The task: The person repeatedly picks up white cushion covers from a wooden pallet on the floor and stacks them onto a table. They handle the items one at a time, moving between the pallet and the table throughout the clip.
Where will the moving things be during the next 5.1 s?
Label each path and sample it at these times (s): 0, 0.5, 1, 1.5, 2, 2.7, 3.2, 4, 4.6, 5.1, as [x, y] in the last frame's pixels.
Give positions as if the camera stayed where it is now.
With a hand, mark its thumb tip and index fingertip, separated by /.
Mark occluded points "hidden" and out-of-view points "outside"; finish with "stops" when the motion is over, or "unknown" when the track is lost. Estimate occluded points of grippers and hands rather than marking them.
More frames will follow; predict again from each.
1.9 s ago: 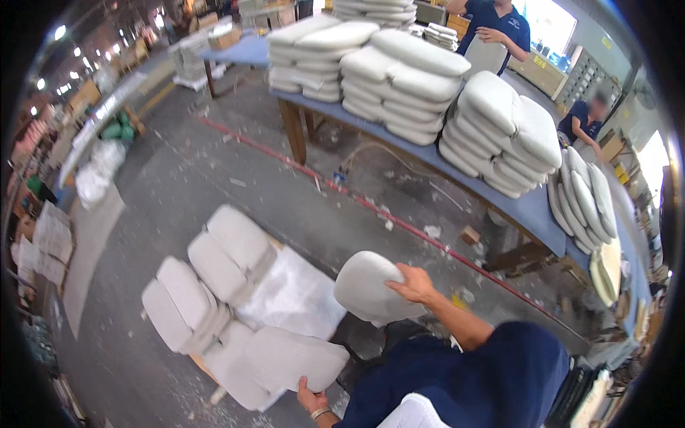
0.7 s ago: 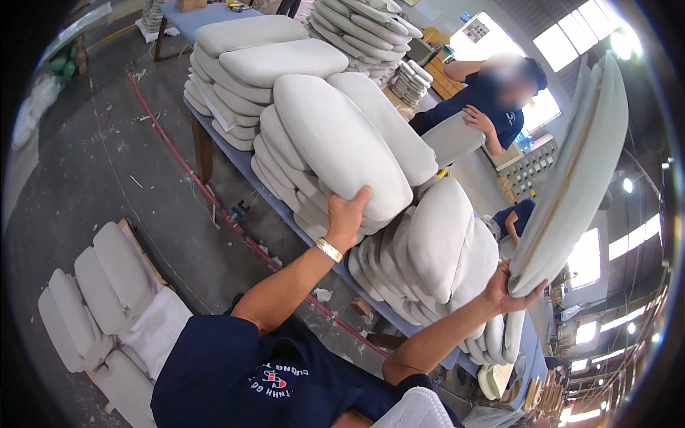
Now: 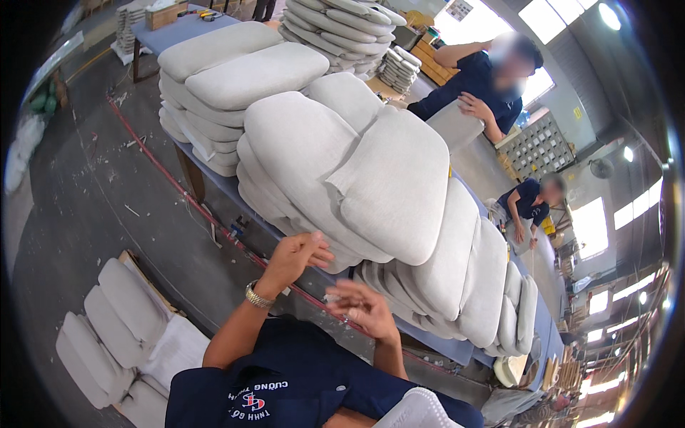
white cushion: [305, 160] [305, 160] [310, 167] [313, 177] stops
white cushion: [396, 184] [397, 175] [415, 178] [399, 179] [404, 171] stops
white cushion: hidden hidden hidden hidden outside outside outside [148, 426] outside outside
white cushion: hidden hidden hidden hidden [162, 413] [162, 413] [162, 413] [161, 411] outside outside
left hand: [317, 233]/[327, 249] [319, 209]/[322, 236] [321, 218]/[324, 241] [302, 231]/[306, 242] outside outside outside outside outside outside
right hand: [356, 302]/[347, 278] [441, 224]/[421, 214] [434, 232]/[418, 217] [404, 243]/[383, 241] [349, 374]/[347, 374] [257, 400]/[259, 398] outside/[197, 426] [183, 427]/[192, 420] outside outside

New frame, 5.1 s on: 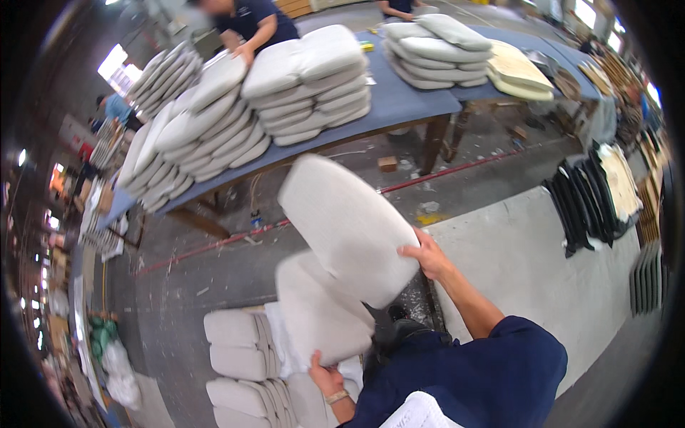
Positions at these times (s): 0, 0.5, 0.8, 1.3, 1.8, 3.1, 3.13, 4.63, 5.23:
white cushion: [319, 312] [223, 195] [184, 190] [155, 197] [143, 189] [305, 52] [308, 52] [296, 56] [296, 56]
white cushion: [348, 228] [370, 20] outside outside [299, 42] [296, 32] stops
left hand: [316, 353]/[316, 348] [217, 265]/[222, 256] [189, 250]/[187, 245] [189, 244]/[185, 245] [227, 237]/[206, 235] [301, 73]/[300, 81] [304, 73]/[305, 80] [358, 235]/[368, 243] [359, 234]/[368, 243]
right hand: [402, 252]/[397, 232] [429, 94]/[421, 84] [397, 20]/[395, 17] outside [344, 12]/[341, 18] [359, 26]/[354, 23] [362, 24]/[357, 22] [340, 41]/[328, 37] [336, 41]/[326, 38]

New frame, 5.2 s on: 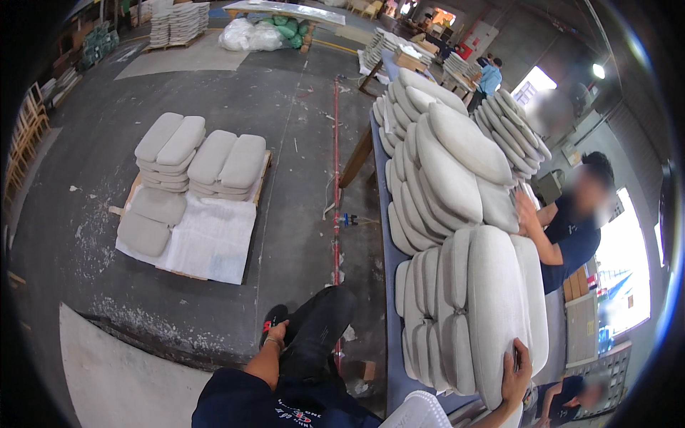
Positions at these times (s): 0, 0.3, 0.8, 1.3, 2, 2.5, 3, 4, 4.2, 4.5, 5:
white cushion: [143, 234] [143, 234] [143, 234] [143, 234] [143, 234] [143, 234] [143, 234] [134, 229] [129, 222] [114, 237] [131, 237]
white cushion: [159, 205] [159, 205] [159, 205] [159, 205] [159, 205] [159, 205] [159, 205] [149, 203] [138, 191] [156, 203] [181, 272]
left hand: [286, 322]/[277, 327] [284, 321]/[277, 330] [271, 327]/[266, 332] [231, 335]/[227, 335] [208, 260]/[206, 261] [154, 312]/[154, 315] [133, 253]/[134, 259] [137, 230]/[143, 237] [136, 224]/[138, 230] [104, 234]/[109, 238] [128, 232]/[133, 240]
right hand: [509, 357]/[517, 343] [511, 354]/[517, 343] [512, 352]/[518, 339] [484, 390]/[491, 381] [294, 300]/[295, 299] [259, 241]/[259, 243] [188, 238]/[191, 243] [156, 203]/[165, 209] [143, 202]/[152, 199] [163, 225]/[177, 228] [196, 295]/[208, 309]

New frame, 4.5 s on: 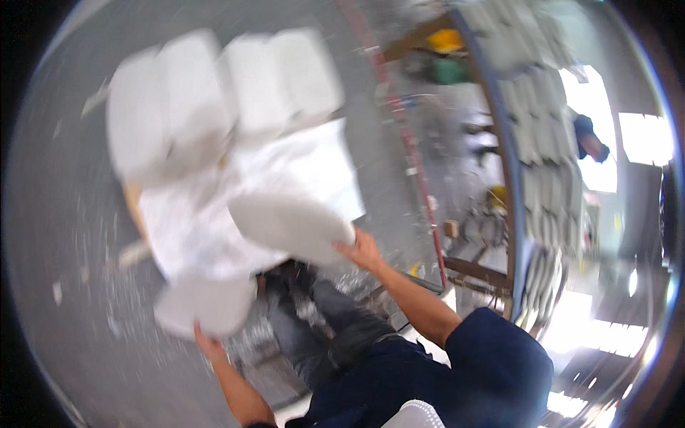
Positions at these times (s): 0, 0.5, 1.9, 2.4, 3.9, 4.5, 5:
white cushion: [203, 306] [234, 282] [434, 57] [463, 18] [533, 38] [540, 31] [540, 31]
white cushion: [291, 227] [437, 271] [581, 133] stops
left hand: [198, 323]/[200, 314] [238, 287]/[244, 284] [455, 52]/[447, 60] [481, 20]/[460, 18] [392, 147]/[385, 154] [373, 132]/[372, 142] [384, 63]/[371, 65]
right hand: [334, 244]/[343, 228] [449, 278]/[453, 277] [579, 149]/[572, 148] [532, 77]/[515, 66] [546, 63]/[544, 68] [559, 46]/[555, 42] [451, 97]/[447, 98]

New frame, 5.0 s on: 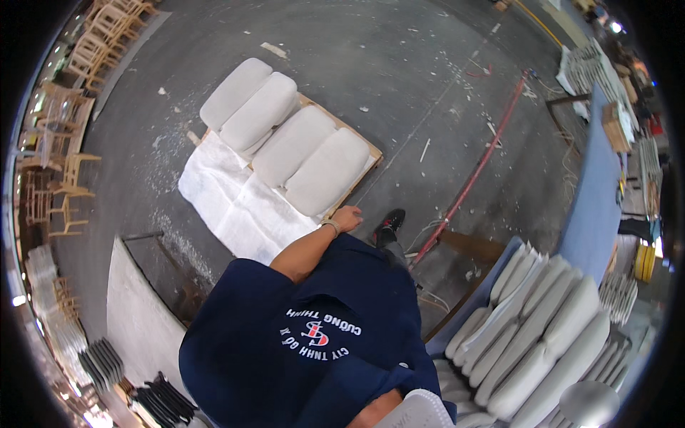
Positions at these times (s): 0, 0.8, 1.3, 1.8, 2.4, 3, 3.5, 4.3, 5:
white cushion: [259, 111] [259, 111] [259, 111] [259, 111] [257, 116] [286, 109] [491, 128] [554, 156] [562, 189]
white cushion: [234, 93] [234, 93] [234, 93] [234, 93] [231, 97] [254, 84] [375, 209] [579, 346] [583, 337]
left hand: [360, 222]/[358, 215] [353, 185]/[349, 188] [326, 84]/[323, 86] [309, 106]/[315, 113] [279, 95]/[285, 99] [310, 93]/[316, 111] [487, 105]/[501, 117] [551, 139]/[563, 142] [565, 174]/[574, 182]
right hand: [406, 314]/[406, 311] [471, 139]/[469, 140] [395, 57]/[394, 59] [308, 41]/[308, 44] [242, 67]/[247, 70] [256, 62]/[258, 67] [347, 108]/[341, 134] [588, 300]/[581, 302] [590, 304]/[579, 309]

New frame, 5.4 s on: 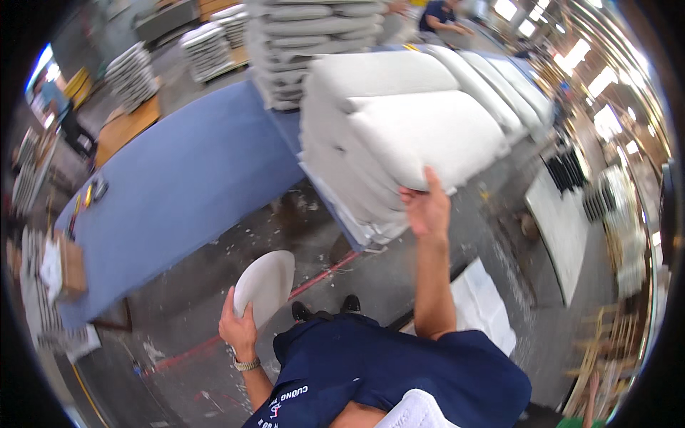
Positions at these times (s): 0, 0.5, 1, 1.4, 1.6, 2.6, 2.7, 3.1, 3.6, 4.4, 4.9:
white cushion: [264, 289] [232, 270] [267, 46] [523, 83] [549, 76] [463, 92] [462, 90] [465, 92] [563, 136] [563, 136] hidden
left hand: [249, 306]/[231, 290] [193, 310]/[173, 298] [190, 247]/[171, 210] [422, 272]/[429, 244] [364, 282]/[358, 262] [304, 293]/[304, 292] [304, 295]/[304, 294] [305, 309]/[305, 309] [318, 317]/[312, 316] [297, 362]/[295, 359] [287, 388]/[286, 384]
right hand: [432, 171]/[420, 169] [376, 235]/[364, 237] [301, 272]/[285, 218] [563, 184]/[553, 158] [581, 181]/[574, 157] [511, 125]/[499, 125] [510, 123]/[498, 124] [510, 134]/[498, 130] [581, 228]/[576, 224] outside outside

